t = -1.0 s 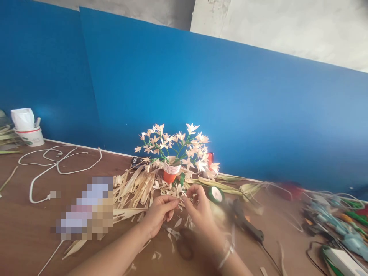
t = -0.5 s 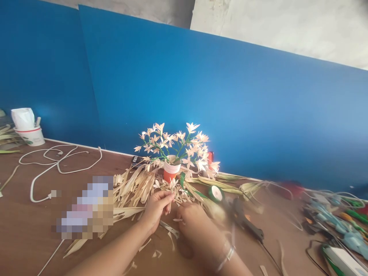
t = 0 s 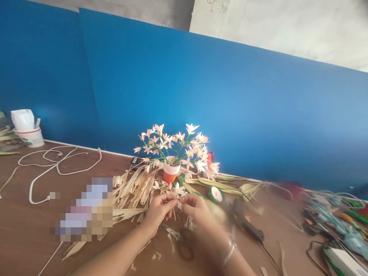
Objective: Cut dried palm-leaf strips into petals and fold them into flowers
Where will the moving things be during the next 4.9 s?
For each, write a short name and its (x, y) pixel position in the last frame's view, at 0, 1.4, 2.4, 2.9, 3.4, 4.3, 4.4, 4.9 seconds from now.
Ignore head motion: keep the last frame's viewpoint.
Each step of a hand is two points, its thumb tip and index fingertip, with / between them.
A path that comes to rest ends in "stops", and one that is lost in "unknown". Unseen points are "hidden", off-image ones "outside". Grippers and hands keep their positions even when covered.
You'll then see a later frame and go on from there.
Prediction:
pale palm-leaf flower: (179, 191) (169, 182) (178, 190) (172, 186) (176, 191) (179, 195) stops
left hand: (179, 199)/(178, 202) (172, 191)/(170, 198) (180, 200)/(178, 207) (175, 194)/(173, 201) (177, 196)/(175, 201) (180, 202)/(178, 205) stops
right hand: (184, 208)/(181, 207) (188, 193)/(187, 198) (181, 202)/(182, 208) (187, 202)/(183, 191) (184, 200)/(181, 203) (186, 197)/(182, 197) stops

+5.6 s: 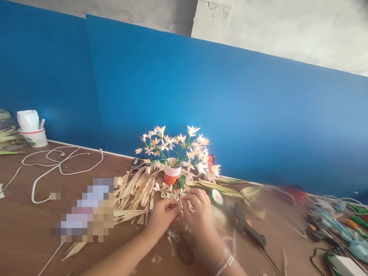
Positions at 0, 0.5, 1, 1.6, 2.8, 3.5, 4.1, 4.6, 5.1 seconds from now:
pale palm-leaf flower: (181, 202) (181, 202) (182, 200) (181, 199) (181, 201) (179, 198) (180, 200) (180, 203) (183, 212)
left hand: (182, 207)/(182, 207) (181, 206)/(182, 206) (181, 204)/(182, 204) (180, 203)/(182, 204) (180, 205)/(183, 206) (178, 200)/(179, 202) (179, 201)/(181, 203) (180, 205)/(183, 210) (182, 213)/(183, 219)

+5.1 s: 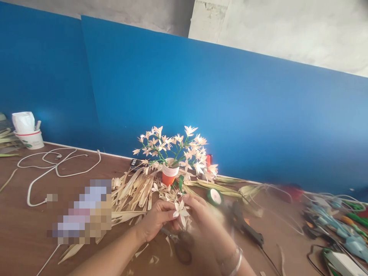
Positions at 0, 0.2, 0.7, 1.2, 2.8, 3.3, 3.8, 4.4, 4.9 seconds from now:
pale palm-leaf flower: (181, 212) (183, 220) (184, 238) (177, 198) (171, 202) (174, 207) (175, 204) (175, 205) (178, 215)
left hand: (180, 213)/(181, 219) (181, 222)/(181, 230) (181, 239)/(182, 242) (174, 200)/(174, 201) (176, 209)/(178, 206) (178, 215)/(175, 214) (177, 208)/(176, 211) (178, 207)/(176, 213) (182, 216)/(177, 222)
right hand: (184, 198)/(181, 202) (184, 202)/(182, 203) (177, 223)/(181, 223) (181, 195)/(182, 216) (170, 215)/(170, 216) (171, 217)/(170, 220) unknown

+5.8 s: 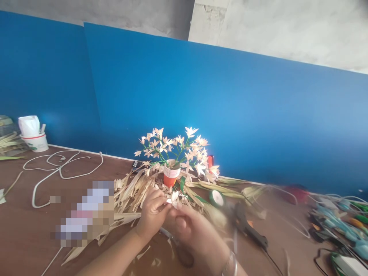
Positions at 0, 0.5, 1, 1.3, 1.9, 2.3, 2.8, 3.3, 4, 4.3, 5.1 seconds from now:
pale palm-leaf flower: (174, 200) (173, 201) (175, 203) (177, 196) (169, 191) (171, 192) (164, 189) (156, 184) (156, 184) (160, 187) (159, 185)
dark-handled scissors: (181, 246) (181, 246) (181, 246) (181, 246) (181, 246) (181, 246) (181, 246) (181, 226) (179, 219) (179, 219) (187, 214)
left hand: (170, 200)/(168, 211) (172, 200)/(171, 210) (178, 206)/(177, 212) (177, 202)/(178, 202) (173, 197)/(172, 200) (174, 199)/(172, 200) (170, 195)/(165, 196) (163, 188)/(160, 190) (164, 187)/(163, 186) (167, 190)/(165, 189) (164, 189)/(161, 192)
right hand: (179, 203)/(173, 217) (173, 210)/(171, 219) (174, 210)/(173, 213) (180, 207)/(176, 210) (180, 206)/(177, 203) (179, 211)/(174, 211) (191, 253)/(185, 242) (189, 238)/(180, 231) (179, 230)/(179, 220) (177, 228)/(178, 221) (194, 225)/(188, 221)

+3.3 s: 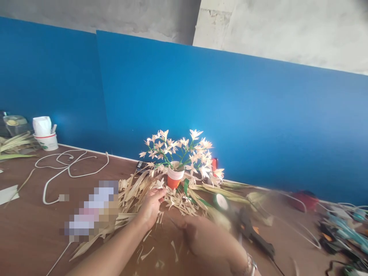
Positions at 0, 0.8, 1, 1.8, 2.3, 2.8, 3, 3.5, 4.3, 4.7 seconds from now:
pale palm-leaf flower: (160, 186) (160, 185) (164, 188) (163, 186) (167, 191) (169, 203) (170, 205) (173, 202) (177, 204) (179, 203)
dark-handled scissors: (185, 228) (183, 221) (184, 221) (191, 216) (191, 219) (192, 226) (192, 230) (193, 231) (179, 246) (179, 246)
left hand: (167, 189)/(164, 192) (168, 188)/(167, 188) (171, 192)/(169, 190) (168, 191)/(165, 194) (171, 197)/(167, 199) (169, 214)/(174, 211) (170, 219)/(176, 215) (176, 214)/(177, 212) (179, 205)/(179, 208) (182, 206)/(181, 209)
right hand: (193, 242)/(184, 234) (183, 232)/(182, 223) (181, 231)/(182, 224) (197, 228)/(191, 224) (197, 235)/(190, 227) unknown

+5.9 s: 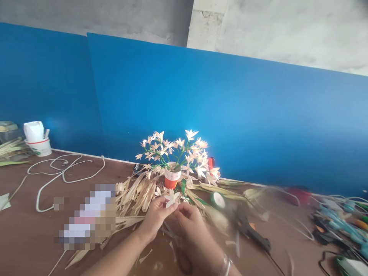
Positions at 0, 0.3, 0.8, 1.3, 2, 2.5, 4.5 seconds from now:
pale palm-leaf flower: (172, 199) (162, 188) (151, 180) (154, 186) (167, 193) (168, 187) (170, 195)
left hand: (177, 203)/(177, 203) (172, 195)/(172, 195) (155, 185)/(153, 186) (157, 188)/(156, 188) (162, 197)/(162, 199) (168, 195)/(167, 196) (168, 194)/(167, 192)
right hand: (174, 212)/(173, 214) (175, 214)/(175, 204) (185, 215)/(178, 215) (179, 198)/(174, 197) (181, 193)/(177, 198) (184, 199)/(178, 198) unknown

